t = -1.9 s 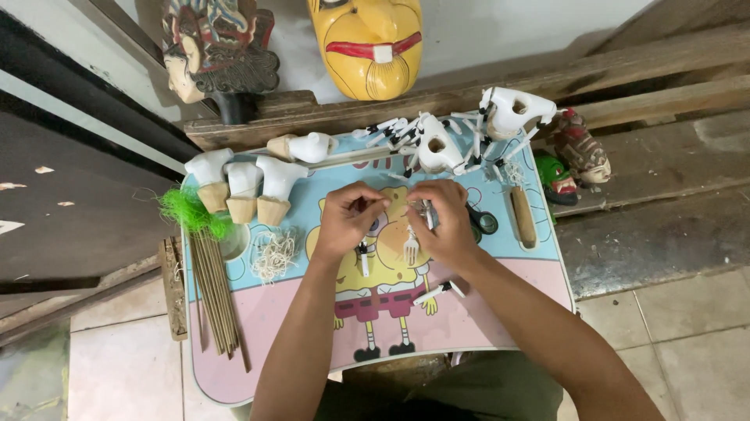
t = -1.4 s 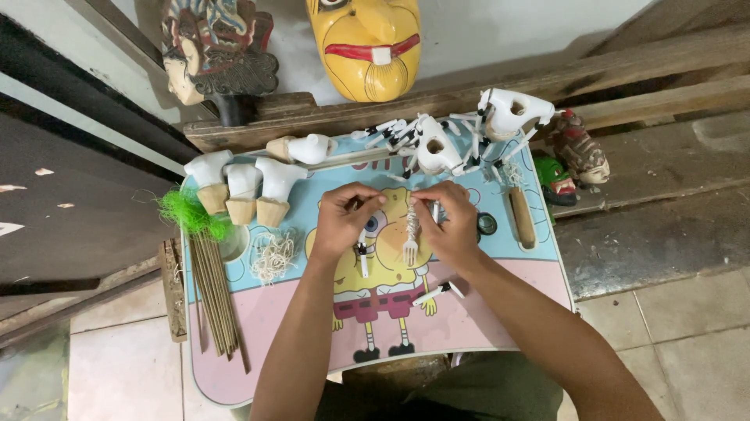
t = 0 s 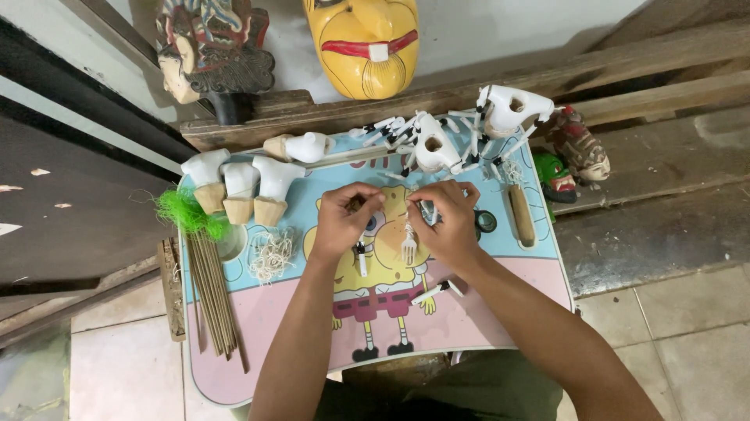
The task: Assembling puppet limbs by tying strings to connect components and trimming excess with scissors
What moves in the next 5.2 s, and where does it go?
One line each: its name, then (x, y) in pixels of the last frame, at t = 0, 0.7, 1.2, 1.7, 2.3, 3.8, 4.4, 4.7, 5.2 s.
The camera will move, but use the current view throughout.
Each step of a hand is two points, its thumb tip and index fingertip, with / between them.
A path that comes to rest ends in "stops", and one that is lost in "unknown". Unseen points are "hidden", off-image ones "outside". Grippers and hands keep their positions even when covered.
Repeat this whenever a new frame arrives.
white puppet limb with black joint: (361, 251) (362, 253) (352, 251) (357, 244) (372, 210) (375, 200) (376, 215) stops
white puppet limb with black joint and thin string: (435, 215) (436, 214) (436, 213) (435, 213) (436, 211) (434, 225) (429, 230) stops
left hand: (382, 198)/(383, 197) (369, 222)/(357, 224) (341, 257)/(360, 224) (354, 258)/(364, 240) (384, 215)/(383, 204) (380, 200)/(385, 194) (384, 207)/(385, 208) (380, 207)/(386, 211) (379, 209)/(385, 215)
right hand: (409, 201)/(409, 199) (410, 199)/(412, 200) (410, 200)/(413, 200) (409, 201)/(411, 201) (415, 194)/(415, 192) (438, 197)/(441, 195) (420, 202)/(419, 199) stops

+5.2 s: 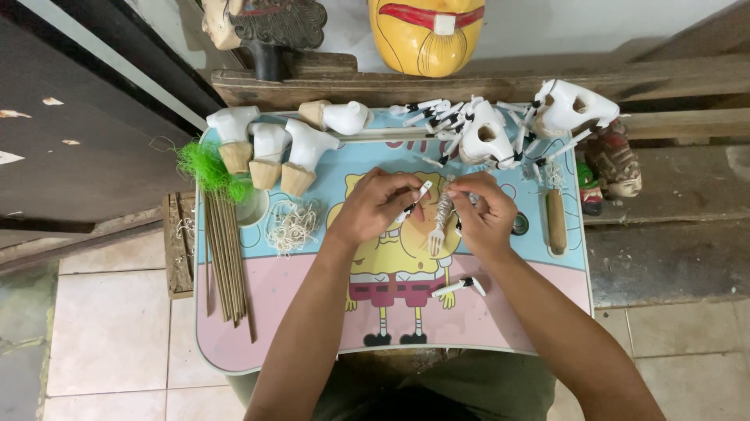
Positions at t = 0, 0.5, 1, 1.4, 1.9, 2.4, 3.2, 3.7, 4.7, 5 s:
white puppet limb with black joint: (412, 205) (413, 202) (410, 199) (410, 196) (415, 189) (414, 189) (418, 187) stops
left hand: (414, 192)/(419, 200) (414, 194)/(422, 203) (411, 190)/(422, 198) (410, 187)/(421, 198) (412, 193)/(422, 194) (418, 197)/(421, 190) (425, 199)/(429, 167) (424, 198)/(427, 170) stops
right hand: (451, 190)/(453, 187) (452, 190)/(454, 185) (452, 190)/(453, 186) (450, 196)/(452, 194) (452, 198)/(453, 197) (453, 199)/(453, 197) (454, 193)/(455, 190) (451, 186)/(457, 166) (443, 192)/(443, 165) (445, 189)/(446, 162)

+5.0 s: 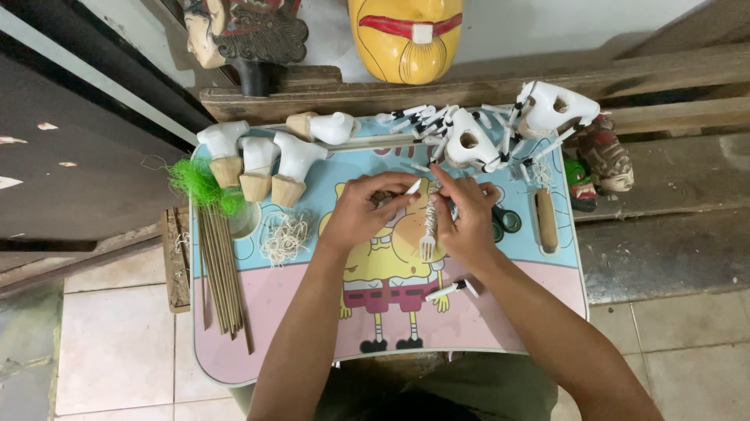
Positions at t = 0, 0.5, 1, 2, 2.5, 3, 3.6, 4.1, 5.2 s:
white puppet limb with black joint: (408, 191) (407, 187) (408, 187) (410, 190) (408, 190) (396, 187) (392, 201) (398, 206) (399, 186)
left hand: (415, 202)/(416, 180) (415, 199)/(414, 169) (415, 201)/(415, 167) (412, 204)/(417, 173) (414, 203)/(416, 168) (403, 195)/(412, 181) (432, 213)/(423, 201) (437, 217)/(428, 213) (391, 182)/(418, 170)
right hand: (434, 193)/(432, 166) (432, 193)/(430, 170) (430, 193)/(424, 177) (432, 195)/(423, 181) (431, 194)/(453, 170) (427, 193)/(440, 166) (422, 202)/(420, 170) (425, 205)/(422, 170) (422, 197)/(427, 185)

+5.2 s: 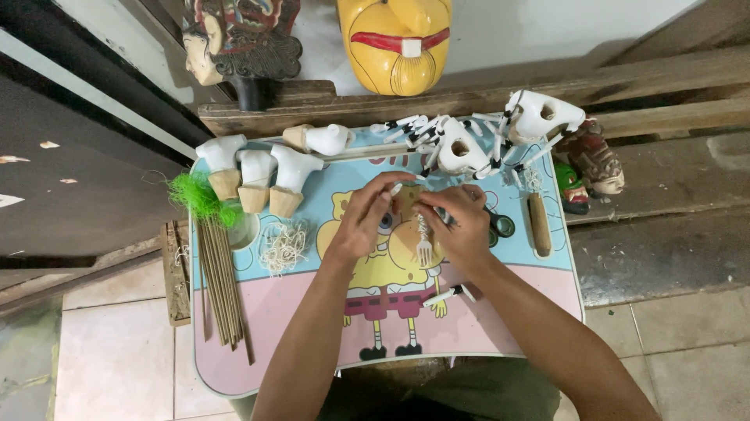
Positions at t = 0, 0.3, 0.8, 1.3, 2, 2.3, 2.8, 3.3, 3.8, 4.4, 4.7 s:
left hand: (385, 190)/(411, 177) (390, 190)/(408, 170) (404, 192)/(419, 176) (401, 193)/(410, 182) (396, 191)/(410, 182) (398, 190)/(413, 181) (399, 192)/(412, 184) (399, 192)/(410, 186) (414, 209)/(414, 192) stops
right hand: (416, 204)/(420, 192) (421, 200)/(422, 192) (432, 195)/(433, 190) (438, 191)/(434, 177) (432, 194)/(423, 178) (434, 195)/(423, 180) (430, 196)/(420, 186) (430, 197)/(419, 188) (427, 201)/(421, 190) (416, 209)/(432, 187) (417, 208)/(429, 190)

